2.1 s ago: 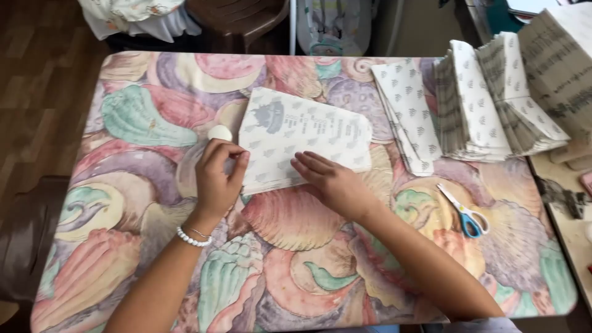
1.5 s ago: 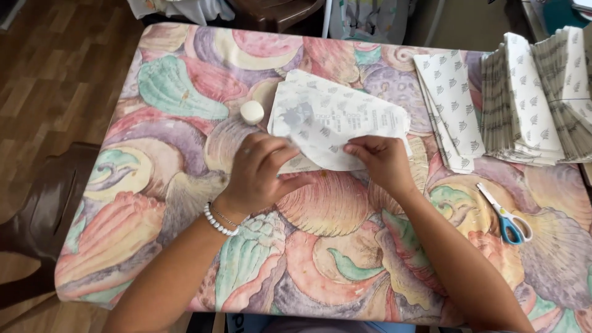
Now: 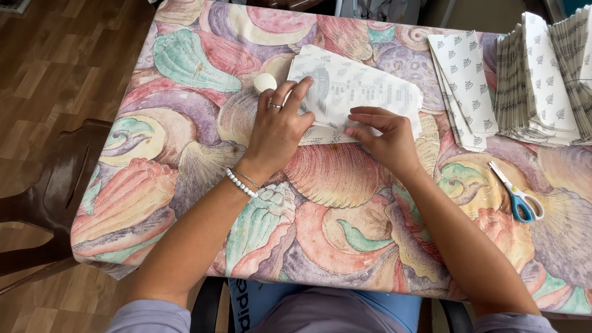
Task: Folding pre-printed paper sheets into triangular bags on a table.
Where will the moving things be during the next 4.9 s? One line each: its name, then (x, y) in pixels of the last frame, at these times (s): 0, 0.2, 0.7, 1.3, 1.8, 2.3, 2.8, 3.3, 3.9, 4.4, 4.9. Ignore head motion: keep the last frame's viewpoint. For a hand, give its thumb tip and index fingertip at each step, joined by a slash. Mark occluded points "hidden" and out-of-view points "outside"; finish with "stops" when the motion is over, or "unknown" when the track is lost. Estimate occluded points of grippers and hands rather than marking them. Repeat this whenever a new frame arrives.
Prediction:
bunch of white leaf-printed paper sheets: (352, 93) (349, 92) (354, 188) (402, 210) (382, 206) (384, 208) (375, 220) (382, 224) (368, 198) (369, 194) (355, 190)
left hand: (315, 120)/(306, 116) (322, 119)/(307, 117) (282, 157)/(304, 155) (304, 208)/(314, 195) (310, 204)/(320, 196) (314, 215)/(314, 205) (308, 207)/(303, 174) (322, 214)/(329, 208) (301, 199)/(302, 186) (308, 200)/(309, 188) (308, 198)/(304, 193)
right hand: (343, 130)/(350, 116) (344, 132)/(343, 121) (355, 241)/(351, 234) (458, 227)/(538, 206) (435, 229)/(505, 204) (432, 236)/(495, 203) (444, 240)/(503, 206) (442, 238)/(501, 207) (429, 227)/(476, 203) (427, 224)/(471, 199) (401, 190)/(417, 172)

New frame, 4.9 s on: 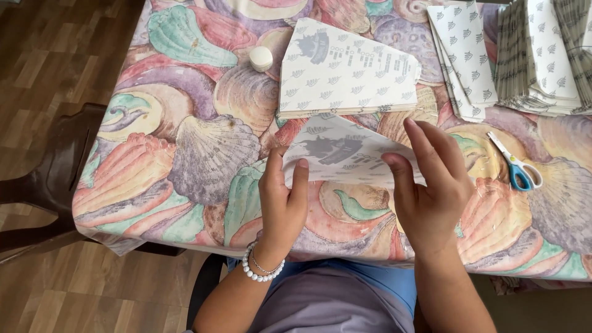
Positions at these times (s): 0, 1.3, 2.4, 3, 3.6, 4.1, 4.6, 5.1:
bunch of white leaf-printed paper sheets: (350, 154) (355, 204) (353, 150) (364, 165) (365, 165) (361, 185) (354, 181) (357, 187)
left hand: (302, 162)/(298, 158) (312, 143)/(315, 145) (317, 130)/(321, 126) (302, 154)/(302, 149) (306, 155)/(304, 153) (303, 171)/(302, 164) (308, 130)/(310, 118) (310, 128)/(313, 131)
right hand: (394, 147)/(409, 125) (352, 159)/(349, 152) (390, 131)/(400, 113) (440, 178)/(491, 146) (420, 143)/(423, 136) (403, 155)/(406, 149) (371, 143)/(367, 137) (369, 143)/(366, 135)

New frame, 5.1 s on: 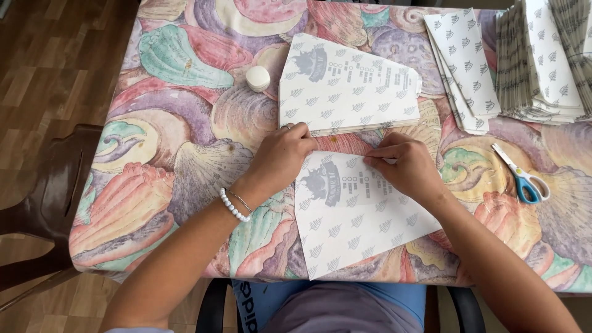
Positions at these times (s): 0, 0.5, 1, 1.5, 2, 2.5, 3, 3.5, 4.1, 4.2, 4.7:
bunch of white leaf-printed paper sheets: (361, 207) (362, 207) (362, 195) (356, 199) (357, 201) (361, 219) stops
left hand: (310, 148)/(313, 151) (310, 150)/(315, 151) (309, 147)/(314, 136) (310, 142)/(311, 123) (308, 145)/(315, 144) (304, 163)/(308, 166) (310, 166)/(313, 171) (303, 163)/(290, 185) (305, 160)/(298, 176) (305, 163)/(297, 181) (302, 159)/(295, 182)
right hand: (372, 162)/(368, 153) (374, 160)/(368, 156) (380, 156)/(377, 153) (374, 158)/(371, 156) (371, 158)/(369, 154) (371, 173)/(370, 169) (372, 180)/(367, 179) (383, 183)/(353, 175) stops

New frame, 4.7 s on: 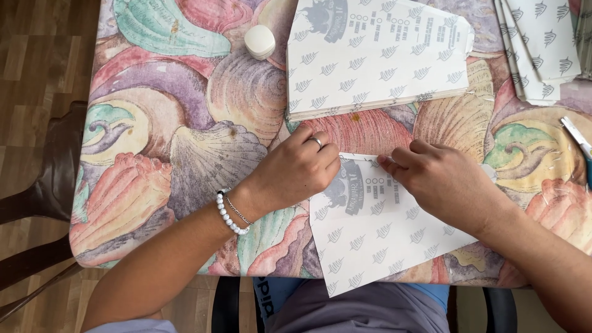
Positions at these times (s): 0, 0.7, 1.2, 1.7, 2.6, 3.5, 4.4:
left hand: (320, 145)/(313, 172) (319, 149)/(313, 178) (298, 142)/(301, 155) (322, 159)/(323, 167) (341, 188)/(348, 153) (343, 187)/(369, 154) (349, 174)/(371, 159)
right hand: (417, 168)/(384, 162) (416, 168)/(366, 156) (410, 168)/(364, 153) (403, 173)/(377, 163) (398, 168)/(377, 161) (514, 214)/(510, 203) (488, 174)/(489, 151)

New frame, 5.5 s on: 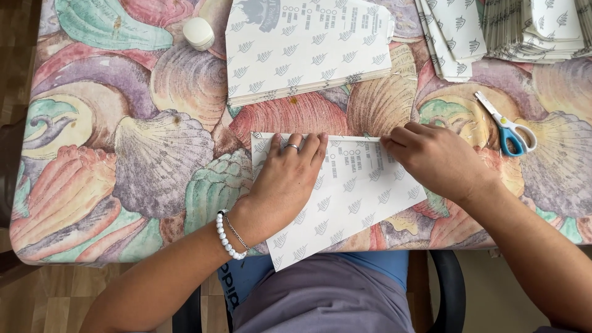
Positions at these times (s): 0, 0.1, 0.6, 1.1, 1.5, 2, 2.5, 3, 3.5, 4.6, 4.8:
left hand: (303, 172)/(321, 137) (303, 172)/(324, 135) (307, 167)/(330, 135) (308, 166)/(331, 136) (317, 157)/(332, 141) (331, 161)/(351, 133) (340, 156)/(357, 137) (340, 163)/(365, 138) (340, 164)/(365, 137) (354, 150)/(362, 140) (357, 148)/(365, 141)
right hand: (395, 149)/(399, 153) (395, 150)/(401, 155) (415, 143)/(364, 132) (410, 145)/(357, 136) (403, 145)/(358, 139) (408, 146)/(390, 147) (396, 151)/(383, 145) (399, 145)/(405, 155) (420, 151)/(407, 143) (483, 136)/(456, 126) (497, 166)/(478, 141)

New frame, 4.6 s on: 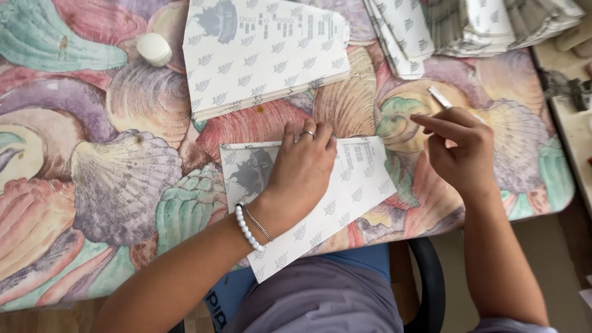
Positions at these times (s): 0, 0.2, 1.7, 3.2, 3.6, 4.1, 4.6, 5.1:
bunch of white leaf-printed paper sheets: (305, 194) (299, 195) (344, 177) (332, 193) (346, 195) (346, 206) (340, 201) (337, 198)
left hand: (321, 156)/(328, 145) (324, 154)/(331, 146) (233, 216)/(175, 117) (253, 217)/(258, 211) (263, 239)/(270, 235) (260, 240)/(268, 234) (261, 236)/(265, 234) (259, 237)/(263, 233)
right hand: (436, 131)/(411, 124) (451, 158)/(431, 137) (377, 180)/(380, 106) (303, 261)/(299, 241) (308, 259)/(303, 244) (326, 247)/(324, 244) (327, 229)/(314, 222) (315, 232)/(300, 220)

